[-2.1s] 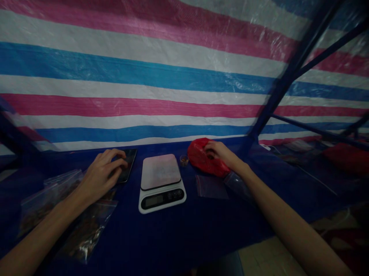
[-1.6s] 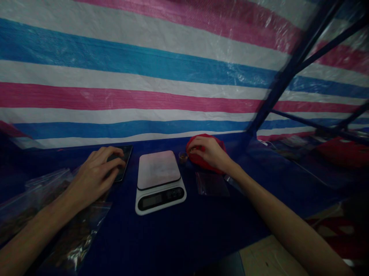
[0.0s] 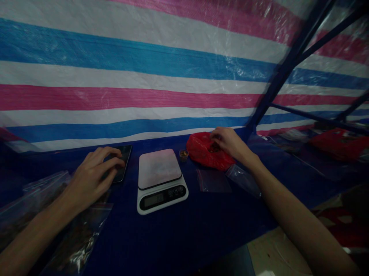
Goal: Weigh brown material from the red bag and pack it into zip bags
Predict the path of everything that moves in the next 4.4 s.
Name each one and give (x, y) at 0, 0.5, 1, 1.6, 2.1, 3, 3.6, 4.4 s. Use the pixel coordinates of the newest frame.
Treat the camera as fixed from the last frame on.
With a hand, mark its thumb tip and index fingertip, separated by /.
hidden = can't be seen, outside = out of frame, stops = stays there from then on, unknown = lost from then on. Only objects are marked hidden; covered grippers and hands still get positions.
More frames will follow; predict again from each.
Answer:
clear zip bag: (214, 181) (214, 181) (214, 181) (214, 181) (214, 181) (160, 170) (152, 166) (143, 161)
left hand: (117, 167)/(124, 167) (117, 167)/(124, 168) (118, 166)/(124, 168) (116, 167)/(124, 168) (115, 166)/(124, 166) (164, 171)/(170, 146) (154, 177)/(166, 165) (143, 162)/(148, 149)
right hand: (214, 139)/(209, 142) (184, 151)/(180, 150) (182, 152)/(180, 150) (198, 152)/(182, 149) (204, 147)/(190, 148) (164, 161)/(150, 163) (160, 186)/(150, 186) (183, 158)/(183, 146)

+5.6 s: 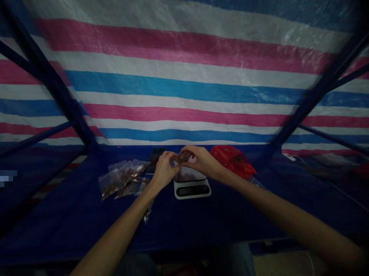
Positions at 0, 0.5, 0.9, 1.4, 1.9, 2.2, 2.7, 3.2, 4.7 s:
small clear plastic cup: (186, 156) (184, 150) (213, 164) hidden hidden hidden hidden hidden (210, 170)
clear zip bag: (175, 163) (176, 163) (176, 159) (191, 163) (192, 167) (192, 165) (192, 171) (193, 174) (120, 179)
clear zip bag: (257, 183) (257, 183) (257, 183) (257, 183) (257, 183) (257, 183) (257, 183) (257, 183) (265, 197)
left hand: (178, 165)/(180, 158) (184, 161)/(182, 158) (185, 152)/(179, 153) (194, 150)/(192, 154) (189, 156)/(189, 161) (188, 154)/(189, 158) (194, 159)/(193, 161) (197, 163)/(195, 169) (119, 169)/(119, 163)
right hand: (182, 164)/(180, 156) (186, 153)/(178, 151) (212, 166)/(213, 167) (197, 151)/(197, 158) (198, 155)/(199, 163) (200, 155)/(199, 162) (196, 159)/(195, 165) (195, 163)/(196, 169) (254, 184)/(249, 187)

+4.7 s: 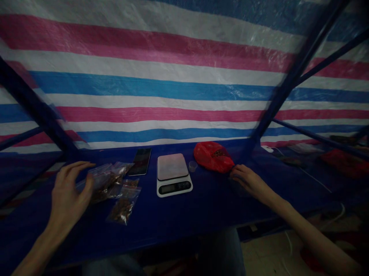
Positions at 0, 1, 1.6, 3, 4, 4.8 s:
clear zip bag: (98, 182) (86, 190) stops
clear zip bag: (241, 186) (228, 188) stops
left hand: (94, 172)/(95, 166) (129, 153)/(136, 149) (132, 155)/(138, 150) (129, 153)/(135, 146) (131, 154)/(138, 147) (132, 155)/(139, 147)
right hand: (232, 176)/(228, 179) (211, 149)/(209, 147) (216, 159)/(213, 161) (206, 149)/(202, 146) (214, 160)/(207, 157) (215, 147)/(212, 149)

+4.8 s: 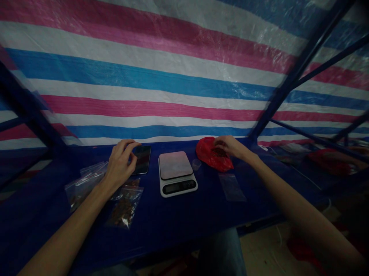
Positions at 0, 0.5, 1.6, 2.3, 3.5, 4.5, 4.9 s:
right hand: (218, 146)/(215, 148) (198, 161)/(194, 164) (208, 148)/(203, 149) (200, 161)/(199, 161) (211, 155)/(211, 157) (214, 144)/(210, 144) (198, 162)/(194, 162)

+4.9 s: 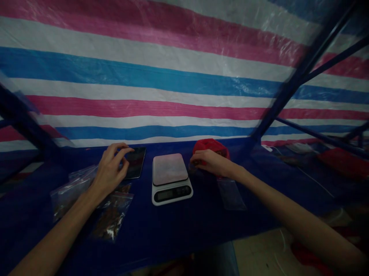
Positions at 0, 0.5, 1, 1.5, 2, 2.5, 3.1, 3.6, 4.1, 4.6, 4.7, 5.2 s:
left hand: (126, 158)/(133, 151) (121, 155)/(128, 147) (118, 153)/(124, 145) (120, 153)/(127, 145) (120, 155)/(129, 146) (122, 156)/(131, 146) (125, 157)/(135, 148) (126, 156)/(133, 148) (124, 156)/(133, 147) (127, 158)/(135, 149) stops
right hand: (195, 166)/(190, 166) (195, 167)/(191, 170) (222, 144)/(216, 147) (213, 152)/(206, 151) (212, 151)/(207, 152) (201, 153)/(197, 155) (193, 168)/(190, 172) (195, 163)/(191, 163) (200, 179)/(200, 178) (192, 165)/(192, 166) (201, 155)/(201, 155) (215, 157)/(207, 154)

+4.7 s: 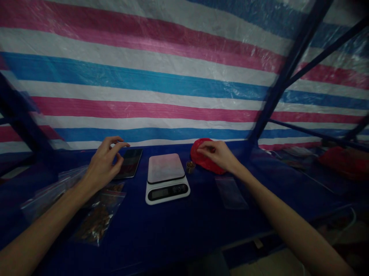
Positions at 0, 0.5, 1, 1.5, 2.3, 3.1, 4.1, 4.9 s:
right hand: (198, 151)/(198, 152) (213, 157)/(205, 155) (210, 152)/(206, 154) (214, 152)/(209, 154) (190, 162)/(184, 165) (188, 164)/(185, 166) (195, 154)/(189, 154) (190, 161)/(185, 159)

